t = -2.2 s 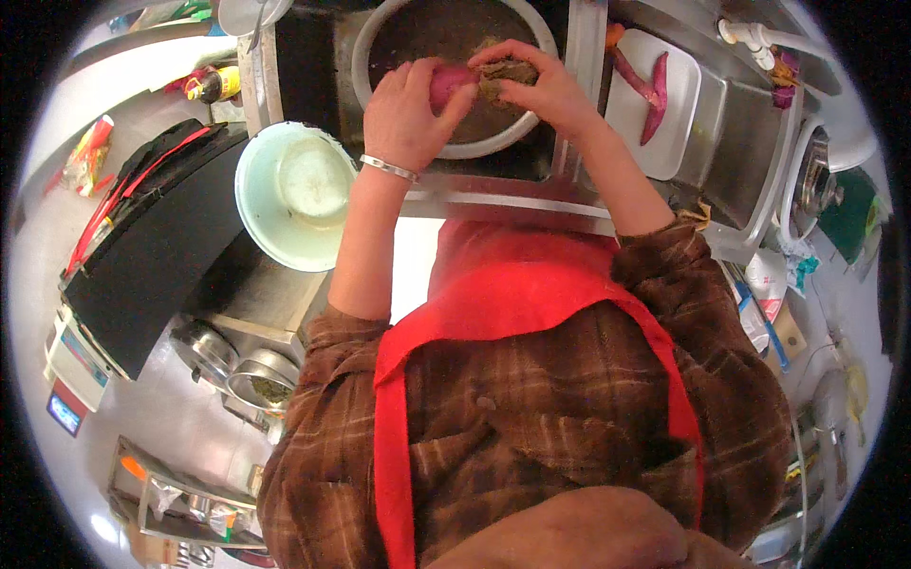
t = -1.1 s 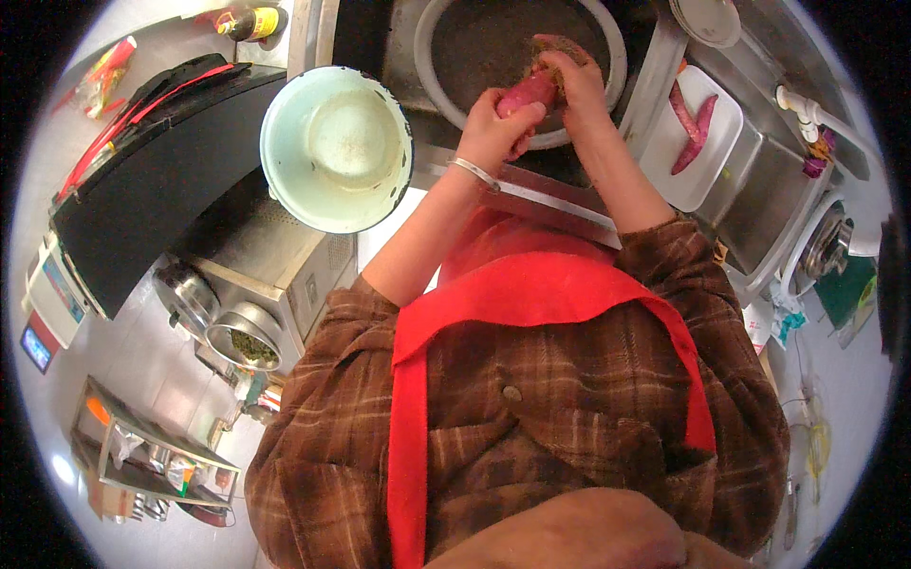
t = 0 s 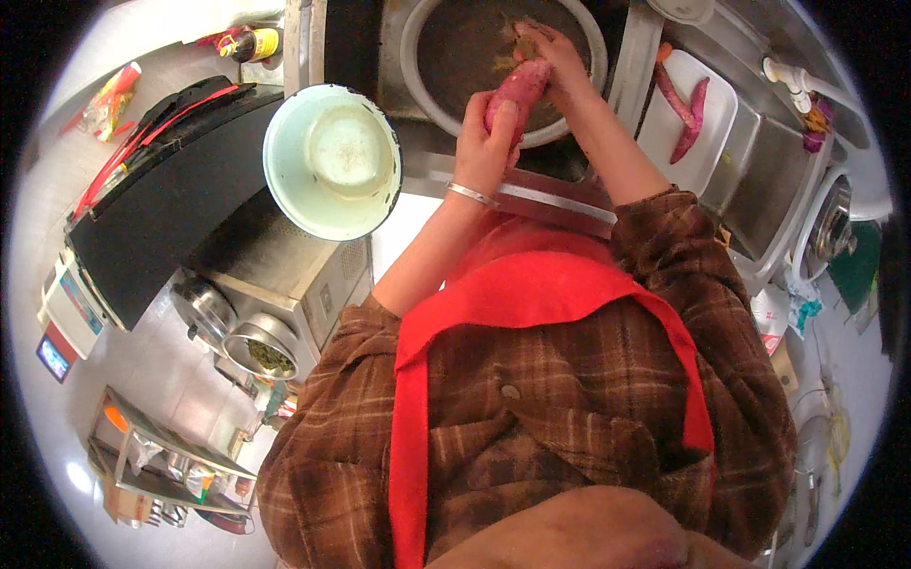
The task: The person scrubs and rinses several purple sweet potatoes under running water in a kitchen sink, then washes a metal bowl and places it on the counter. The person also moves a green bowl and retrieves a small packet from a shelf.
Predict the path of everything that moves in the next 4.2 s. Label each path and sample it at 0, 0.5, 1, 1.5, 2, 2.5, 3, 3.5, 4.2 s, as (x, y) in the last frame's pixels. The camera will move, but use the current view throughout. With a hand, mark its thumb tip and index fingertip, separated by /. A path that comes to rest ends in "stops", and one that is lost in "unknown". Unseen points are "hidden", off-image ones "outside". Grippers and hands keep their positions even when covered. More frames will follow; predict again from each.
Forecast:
short plump purple sweet potato: (518, 94) (678, 108) (660, 164) stops
brown scrubbing rag: (514, 51) (560, 129) (618, 167) (576, 17) (554, 32) (485, 37) (476, 51) (524, 77) (602, 71)
large stainless steel basin: (503, 60) (503, 60) (503, 60) (505, 56) (473, 53) (452, 55) (475, 51) (485, 66) (499, 65)
left hand: (509, 100)/(508, 101) (686, 133)/(668, 98) (670, 107)/(681, 87) (460, 112)/(432, 103) (520, 102)/(509, 89) (506, 82)/(500, 84) (466, 86)/(491, 89) (526, 114)/(525, 107) (561, 118)/(558, 110)
right hand: (526, 29)/(521, 24) (556, 149)/(567, 106) (606, 158)/(610, 134) (567, 9)/outside (536, 18)/(541, 3) (464, 27)/(474, 5) (460, 45)/(448, 7) (514, 68)/(498, 20) (590, 57)/(590, 24)

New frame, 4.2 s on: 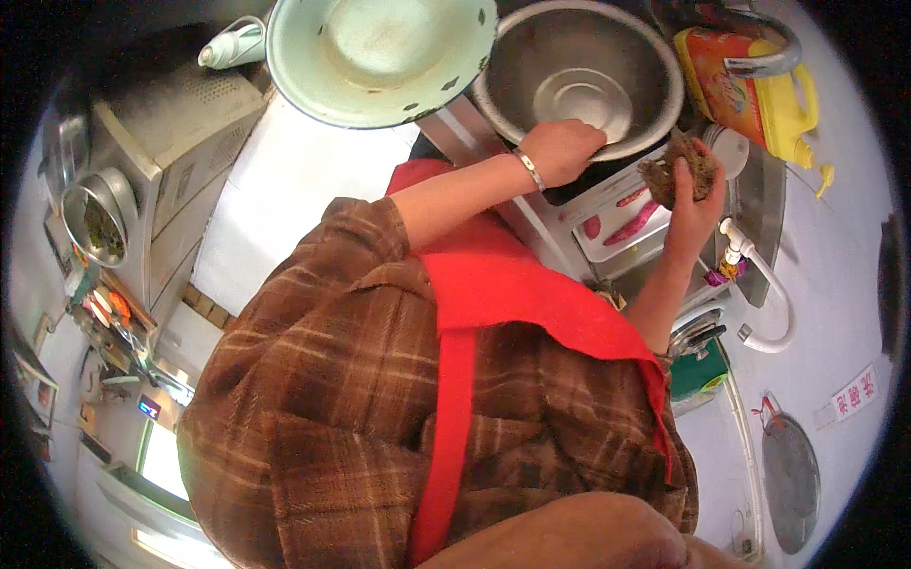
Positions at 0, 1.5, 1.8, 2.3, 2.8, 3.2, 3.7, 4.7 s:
brown scrubbing rag: (676, 171) (594, 87) (559, 69) (592, 80) (577, 90) (513, 72) (573, 134) (510, 83)
left hand: (589, 156)/(590, 149) (508, 61)/(495, 32) (495, 71)/(478, 48) (502, 79)/(489, 55) (504, 78)/(488, 52) (509, 57)/(492, 49) (501, 47)/(502, 52) (486, 35)/(509, 46)
right hand: (681, 159)/(696, 143) (602, 63)/(616, 55) (543, 71)/(548, 53) (585, 101)/(581, 85) (564, 116)/(562, 96) (509, 65)/(503, 59) (574, 133)/(567, 123) (508, 87)/(506, 60)

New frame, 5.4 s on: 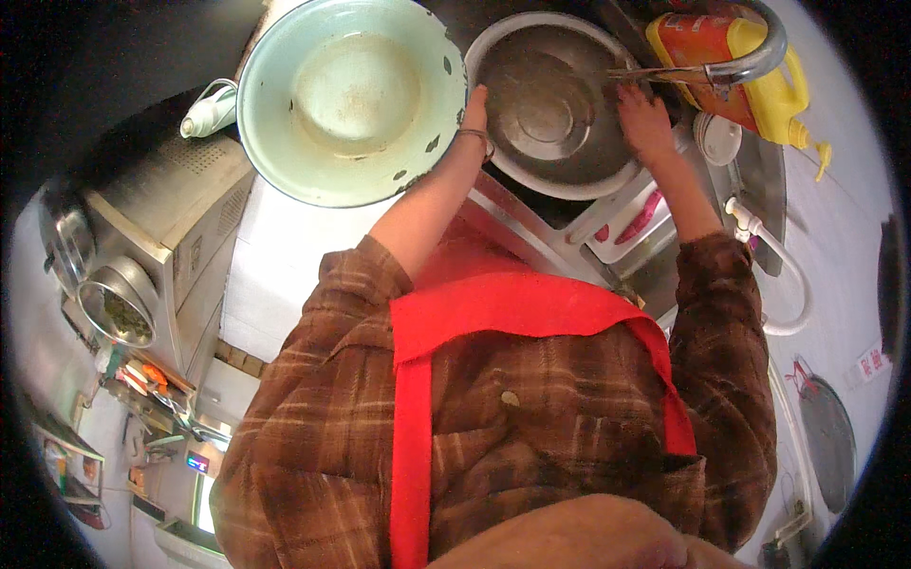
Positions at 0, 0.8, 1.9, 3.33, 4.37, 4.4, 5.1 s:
brown scrubbing rag: (631, 88) (580, 106) (612, 184) (524, 125) outside outside outside
large stainless steel basin: (558, 105) (568, 131) (609, 142) (592, 106) stops
left hand: (492, 87)/(474, 81) (487, 86)/(487, 85) (534, 158)/(553, 163) (520, 154)/(501, 123) (517, 159)/(504, 140) (519, 160)/(507, 142) (526, 164)/(520, 156)
right hand: (625, 119)/(621, 105) (608, 124)/(586, 106) (652, 211)/(637, 197) (512, 134)/(510, 130) outside outside outside

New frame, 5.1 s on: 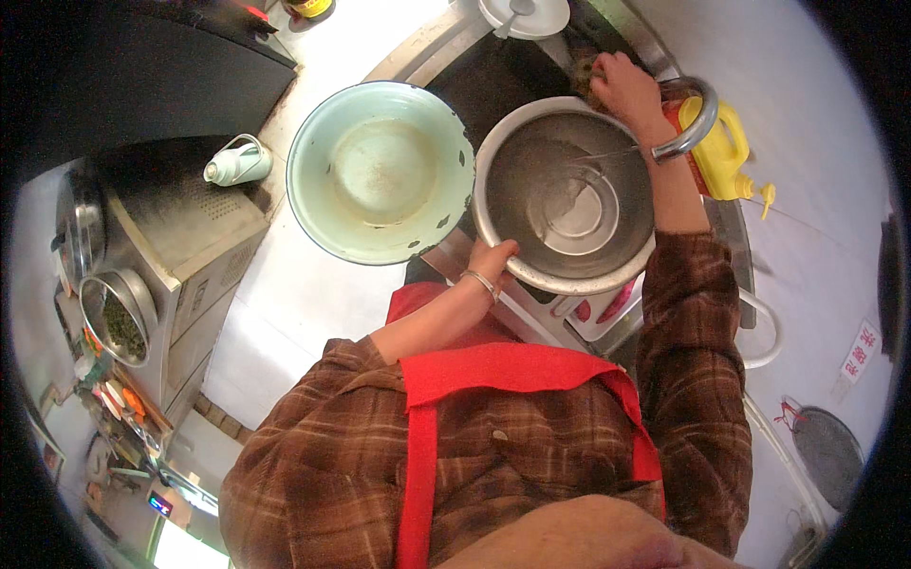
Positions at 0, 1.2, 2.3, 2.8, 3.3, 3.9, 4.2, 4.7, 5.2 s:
large stainless steel basin: (569, 196) (634, 269) (565, 190) (517, 146) (513, 144) (516, 157) stops
small white bowl: (524, 11) (524, 11) (524, 11) (524, 11) (524, 11) (524, 11) (524, 11) outside (485, 89)
metal spoon: (512, 17) (512, 17) (512, 17) (512, 17) (512, 17) (512, 17) (512, 17) outside (457, 97)
left hand: (517, 245)/(512, 239) (577, 329)/(586, 334) (508, 247)/(504, 251) (488, 208)/(485, 209) (490, 205)/(488, 207) (560, 252)/(561, 252) (540, 74)/(545, 58) outside (456, 107)/(465, 77)
right hand: (603, 79)/(603, 64) (683, 205)/(669, 176) (642, 282)/(633, 272) (516, 188)/(516, 176) (538, 197)/(542, 187) (594, 262)/(599, 264) (620, 288)/(624, 282) (622, 370)/(627, 362) (701, 339)/(689, 324)

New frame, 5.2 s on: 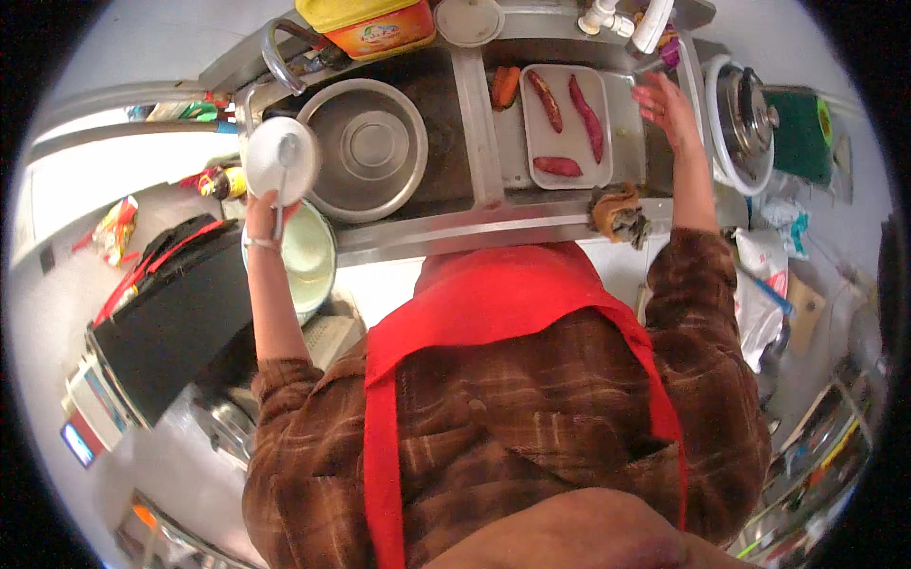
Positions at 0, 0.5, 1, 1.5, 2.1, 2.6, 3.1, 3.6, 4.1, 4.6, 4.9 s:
small white bowl: (282, 161) (598, 128) (628, 94) (618, 90) (655, 91) (618, 100) (577, 124) (561, 143) (529, 152) (558, 81) (546, 76)
metal spoon: (283, 178) (577, 149) (608, 114) (601, 108) hidden hidden (627, 70) (583, 127) (529, 128) (561, 64) (557, 60)
left hand: (278, 189)/(273, 167) (542, 149)/(531, 130) (574, 103)/(557, 83) (560, 100)/(546, 78) (609, 108)/(612, 69) (554, 90)/(557, 91) (570, 137)/(572, 91) (520, 138)/(511, 137) (497, 159)/(488, 152) (425, 187)/(418, 183) (319, 276)/(334, 266)
right hand: (664, 75)/(647, 77) (613, 20)/(606, 19) (618, 24)/(613, 14) (629, 52)/(615, 48) (588, 91)/(578, 84) (637, 40)/(639, 26) (623, 19)/(610, 23) (563, 130)/(542, 115) (595, 100)/(587, 86) (587, 85)/(574, 68) (578, 78)/(565, 59)

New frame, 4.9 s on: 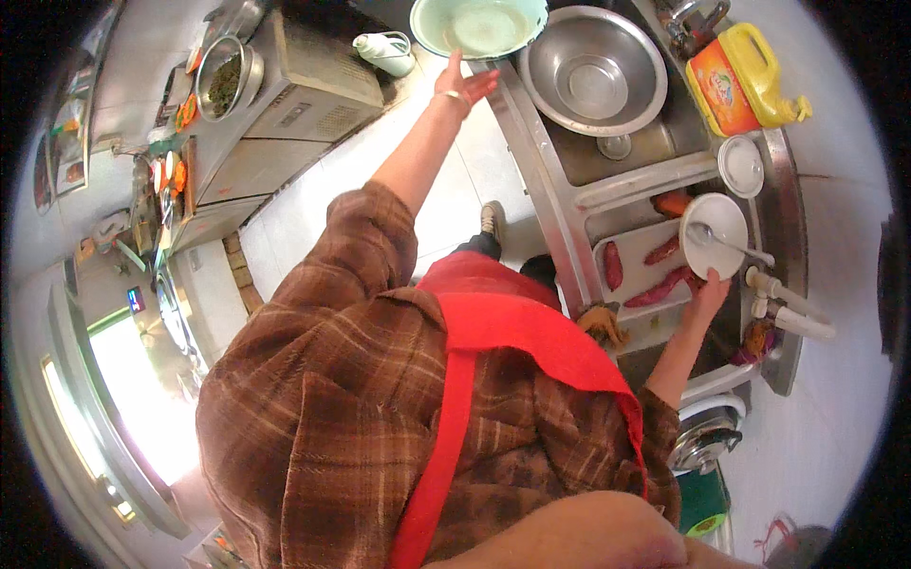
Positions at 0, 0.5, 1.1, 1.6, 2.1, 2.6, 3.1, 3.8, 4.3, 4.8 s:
small white bowl: (713, 236) (591, 212) (595, 213) (609, 212) hidden hidden hidden hidden hidden hidden
metal spoon: (727, 245) (608, 211) (608, 209) (608, 208) hidden hidden hidden hidden hidden hidden
pale green enamel basin: (478, 20) (501, 72) (731, 193) (667, 130) (297, 175) (241, 201) (204, 164) (205, 132) hidden hidden
left hand: (454, 50)/(462, 64) (474, 55)/(474, 50) (654, 173)/(690, 133) (600, 139)/(593, 77) (316, 200)/(325, 188) (263, 227)/(270, 221) (209, 270)/(218, 268) (198, 325)/(201, 325) (173, 337)/(172, 339) (194, 379)/(191, 382)
right hand: (711, 267)/(721, 254) (604, 241)/(614, 225) (618, 242)/(624, 232) (635, 243)/(637, 236) (581, 163)/(587, 148) (270, 162)/(277, 150) (225, 143)/(228, 140) (219, 138)/(224, 135) (167, 312)/(170, 313) (184, 375)/(186, 377)

